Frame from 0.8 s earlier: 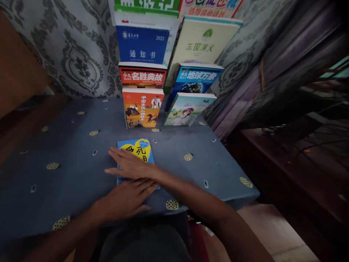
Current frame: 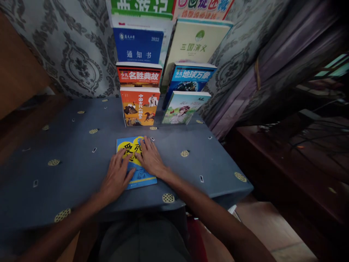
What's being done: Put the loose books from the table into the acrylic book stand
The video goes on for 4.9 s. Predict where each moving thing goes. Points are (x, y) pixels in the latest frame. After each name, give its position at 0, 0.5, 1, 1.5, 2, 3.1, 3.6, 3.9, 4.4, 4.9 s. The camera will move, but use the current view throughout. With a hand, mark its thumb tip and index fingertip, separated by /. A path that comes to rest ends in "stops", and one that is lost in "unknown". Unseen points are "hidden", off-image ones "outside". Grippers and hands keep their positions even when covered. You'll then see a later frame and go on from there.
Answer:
blue book with a yellow heart on the cover: (136, 161) (133, 161) (137, 158) (146, 143) (147, 145) (167, 128) (178, 121) (183, 117) (183, 104) (190, 93)
left hand: (134, 167)/(133, 155) (119, 151)/(113, 142) (123, 142)/(127, 141) (125, 123)/(134, 125) (138, 144)/(139, 141) (161, 134)/(159, 129) (170, 127)/(167, 124) (176, 122)/(172, 120) (175, 110)/(172, 109) (178, 100)/(176, 99)
right hand: (135, 153)/(139, 140) (137, 165)/(140, 148) (146, 154)/(156, 135) (157, 110)/(153, 114) (156, 146)/(157, 136) (174, 136)/(172, 125) (187, 126)/(182, 121) (191, 121)/(185, 117) (192, 108)/(186, 107) (198, 98)/(193, 94)

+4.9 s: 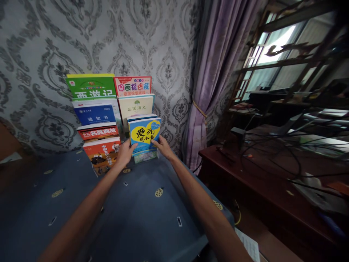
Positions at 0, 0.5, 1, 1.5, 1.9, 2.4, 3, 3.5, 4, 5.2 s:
blue book with a yellow heart on the cover: (145, 137) (146, 135) (147, 138) (144, 141) (144, 139) (144, 144) (145, 146) stops
left hand: (137, 143)/(137, 142) (137, 141)/(137, 142) (139, 145)/(136, 143) (137, 149)/(131, 146) (136, 147)/(131, 145) (137, 151)/(132, 149) (139, 154)/(133, 154) (137, 150)/(133, 148) (134, 150)/(134, 147) (131, 152)/(132, 142)
right hand: (151, 140)/(149, 136) (152, 138)/(152, 134) (154, 141)/(155, 138) (153, 142)/(154, 139) (152, 141)/(154, 140) (153, 143)/(155, 143) (154, 145)/(156, 143) (154, 145)/(155, 139) (155, 146)/(155, 139) (154, 146)/(155, 144)

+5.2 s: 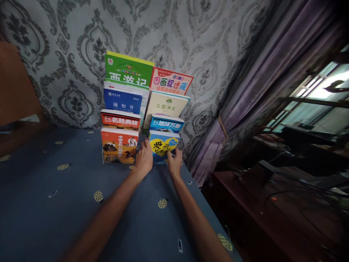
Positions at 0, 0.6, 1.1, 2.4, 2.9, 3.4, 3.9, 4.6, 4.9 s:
left hand: (145, 150)/(148, 140) (145, 149)/(147, 140) (149, 147)/(148, 133) (144, 160)/(145, 154) (142, 157)/(145, 152) (141, 155)/(146, 153) (147, 149)/(147, 136) (146, 149)/(148, 133) (146, 148)/(148, 133)
right hand: (169, 152)/(170, 148) (169, 152)/(170, 148) (173, 144)/(176, 136) (166, 160)/(169, 155) (167, 158)/(169, 152) (166, 159)/(168, 154) (170, 149)/(175, 140) stops

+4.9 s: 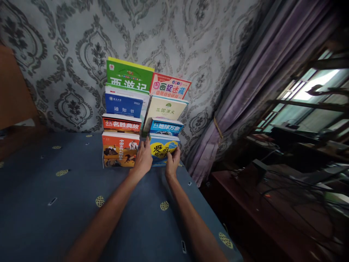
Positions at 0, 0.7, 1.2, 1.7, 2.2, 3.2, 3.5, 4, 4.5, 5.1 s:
left hand: (147, 151)/(149, 136) (142, 180)/(151, 164) (152, 161)/(150, 144) (154, 148)/(150, 132) (152, 148)/(150, 132) (128, 196)/(135, 188) (127, 197)/(135, 189) unknown
right hand: (169, 153)/(175, 144) (161, 145)/(160, 134) (161, 141)/(159, 135) (162, 141)/(159, 134) (162, 140)/(159, 134) (135, 187)/(129, 186) (135, 187)/(130, 186) (138, 188)/(132, 187) (137, 188)/(132, 187) (175, 145)/(176, 140)

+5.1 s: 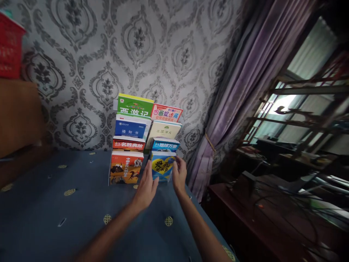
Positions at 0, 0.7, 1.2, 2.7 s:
left hand: (156, 178)/(152, 162) (159, 158)/(152, 148) (159, 155)/(152, 145) (157, 180)/(154, 163)
right hand: (175, 162)/(175, 157) (175, 140)/(172, 144) (175, 141)/(173, 144) (184, 150)/(178, 149)

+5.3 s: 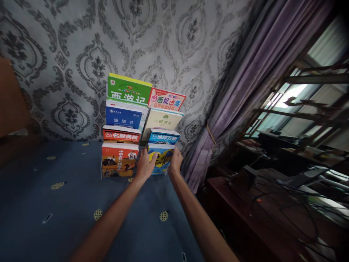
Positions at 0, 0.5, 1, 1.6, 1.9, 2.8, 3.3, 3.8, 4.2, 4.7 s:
left hand: (155, 153)/(149, 146) (155, 153)/(149, 146) (154, 189)/(149, 171) (98, 190)/(99, 178) (93, 173)/(95, 165) (98, 167)/(101, 161) (97, 167)/(100, 161) (86, 124)/(97, 120) (93, 115)/(107, 117) (96, 122)/(104, 119)
right hand: (176, 148)/(172, 144) (175, 147)/(171, 144) (171, 168)/(168, 162) (133, 189)/(133, 182) (127, 179)/(130, 173) stops

